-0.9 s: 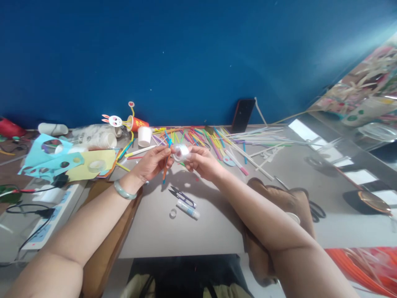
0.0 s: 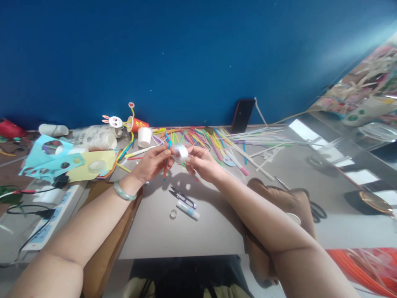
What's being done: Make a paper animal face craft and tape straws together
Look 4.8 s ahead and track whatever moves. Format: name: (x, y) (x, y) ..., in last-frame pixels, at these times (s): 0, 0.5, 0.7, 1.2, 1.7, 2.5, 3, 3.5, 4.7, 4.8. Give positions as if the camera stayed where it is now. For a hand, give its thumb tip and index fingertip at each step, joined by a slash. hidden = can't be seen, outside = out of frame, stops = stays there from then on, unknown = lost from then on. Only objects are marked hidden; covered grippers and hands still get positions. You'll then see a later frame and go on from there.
blue and orange straw pieces: (167, 161) (175, 161) (176, 161) (177, 161) (177, 162) (179, 164) (179, 163) (179, 163) (167, 154) (165, 153)
left hand: (171, 150)/(175, 153) (179, 164)/(184, 160) (179, 164)/(185, 160) (179, 164)/(184, 160) (178, 164)/(183, 160) (178, 167)/(183, 163) (178, 166)/(182, 163) (178, 166)/(181, 163) (172, 152)/(175, 153) (170, 148)/(173, 150)
right hand: (185, 158)/(185, 156) (186, 154)/(189, 157) (189, 156)/(190, 157) (191, 157)/(189, 158) (189, 156)/(189, 157) (191, 160)/(190, 159) (188, 159)/(190, 159) (188, 160)/(189, 159) (189, 150)/(189, 153) (190, 147)/(189, 151)

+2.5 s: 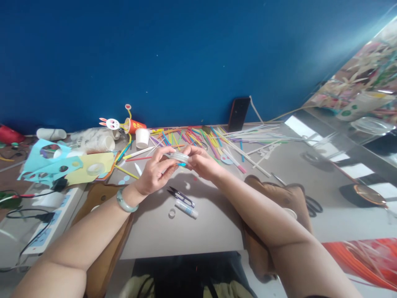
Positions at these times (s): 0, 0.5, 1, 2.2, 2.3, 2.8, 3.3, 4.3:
clear tape roll: (179, 157) (178, 156) (178, 156) (179, 152) (180, 150) (182, 149) (182, 150) (173, 159)
blue and orange straw pieces: (176, 164) (176, 163) (175, 163) (164, 154) (161, 154) (158, 161) (160, 163) (158, 157)
left hand: (175, 167)/(180, 163) (175, 166)/(179, 162) (175, 166)/(178, 163) (168, 152)/(172, 153) (166, 149)/(170, 150) (164, 145)/(162, 149) (165, 147)/(163, 149) (172, 155)/(171, 159)
right hand: (188, 160)/(186, 158) (185, 159)/(186, 158) (185, 160)/(186, 159) (185, 150)/(185, 153) (186, 147)/(185, 151) (188, 143)/(187, 149) (188, 141)/(186, 150) (177, 157)/(177, 161)

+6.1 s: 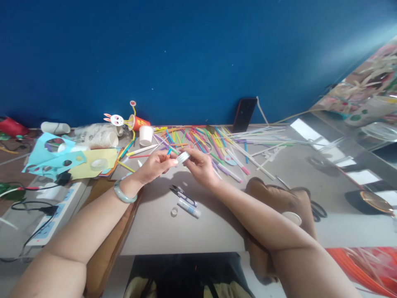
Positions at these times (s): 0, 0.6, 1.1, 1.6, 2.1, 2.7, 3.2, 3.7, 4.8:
right hand: (182, 158)/(178, 152) (187, 160)/(177, 154) (181, 160)/(175, 155) (183, 162)/(176, 158) (182, 161)/(176, 158) (181, 162)/(176, 159) (183, 162)/(176, 160) (183, 162)/(177, 160) (185, 164)/(182, 157)

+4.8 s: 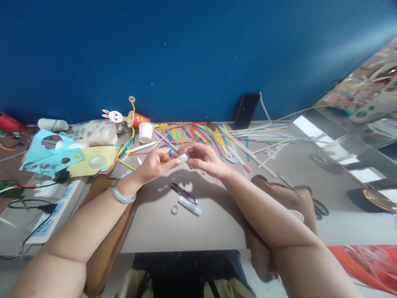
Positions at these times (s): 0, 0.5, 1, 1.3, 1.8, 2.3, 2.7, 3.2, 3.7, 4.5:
clear tape roll: (182, 159) (183, 167) (183, 166) (182, 166) (182, 166) (180, 164) (181, 167) (182, 165) (182, 164) (177, 156)
blue and orange straw pieces: (167, 156) (172, 163) (168, 160) (170, 160) (168, 159) (165, 156) (167, 161) (168, 161) (166, 159) (163, 152)
left hand: (182, 161)/(178, 163) (184, 171)/(181, 171) (183, 167)/(178, 169) (183, 168)/(178, 170) (181, 167)/(176, 169) (180, 165)/(174, 167) (181, 168)/(177, 169) (181, 167)/(175, 168) (180, 167)/(174, 168) (172, 156)/(172, 159)
right hand: (186, 162)/(182, 155) (185, 164)/(188, 164) (186, 163)/(186, 160) (183, 167)/(185, 162) (184, 166)/(184, 161) (185, 165)/(182, 160) (185, 162)/(185, 161) (182, 166)/(184, 160) (182, 167)/(183, 161) (180, 158)/(181, 154)

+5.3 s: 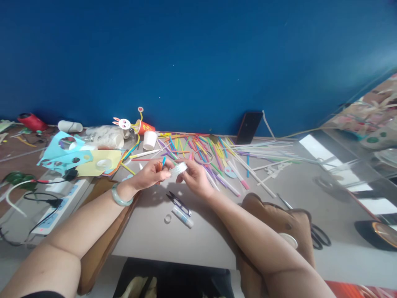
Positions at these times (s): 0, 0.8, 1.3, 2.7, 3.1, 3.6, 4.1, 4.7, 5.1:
right hand: (178, 170)/(175, 163) (177, 172)/(173, 168) (181, 168)/(177, 163) (180, 171)/(177, 164) (181, 171)/(177, 166) (179, 172)/(178, 169) (177, 170)/(177, 177) (173, 168)/(173, 187) (174, 172)/(175, 185)

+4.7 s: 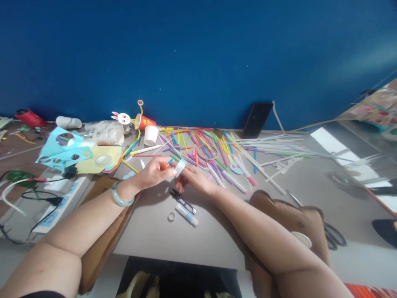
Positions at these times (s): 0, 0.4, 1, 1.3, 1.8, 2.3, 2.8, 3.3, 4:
left hand: (178, 171)/(179, 174) (177, 170)/(175, 176) (179, 171)/(172, 175) stops
right hand: (176, 165)/(176, 184) (177, 168)/(178, 182) (180, 169)/(181, 169) (180, 169)/(182, 168) (178, 170)/(182, 168) (179, 169)/(182, 168) (179, 169)/(182, 169) stops

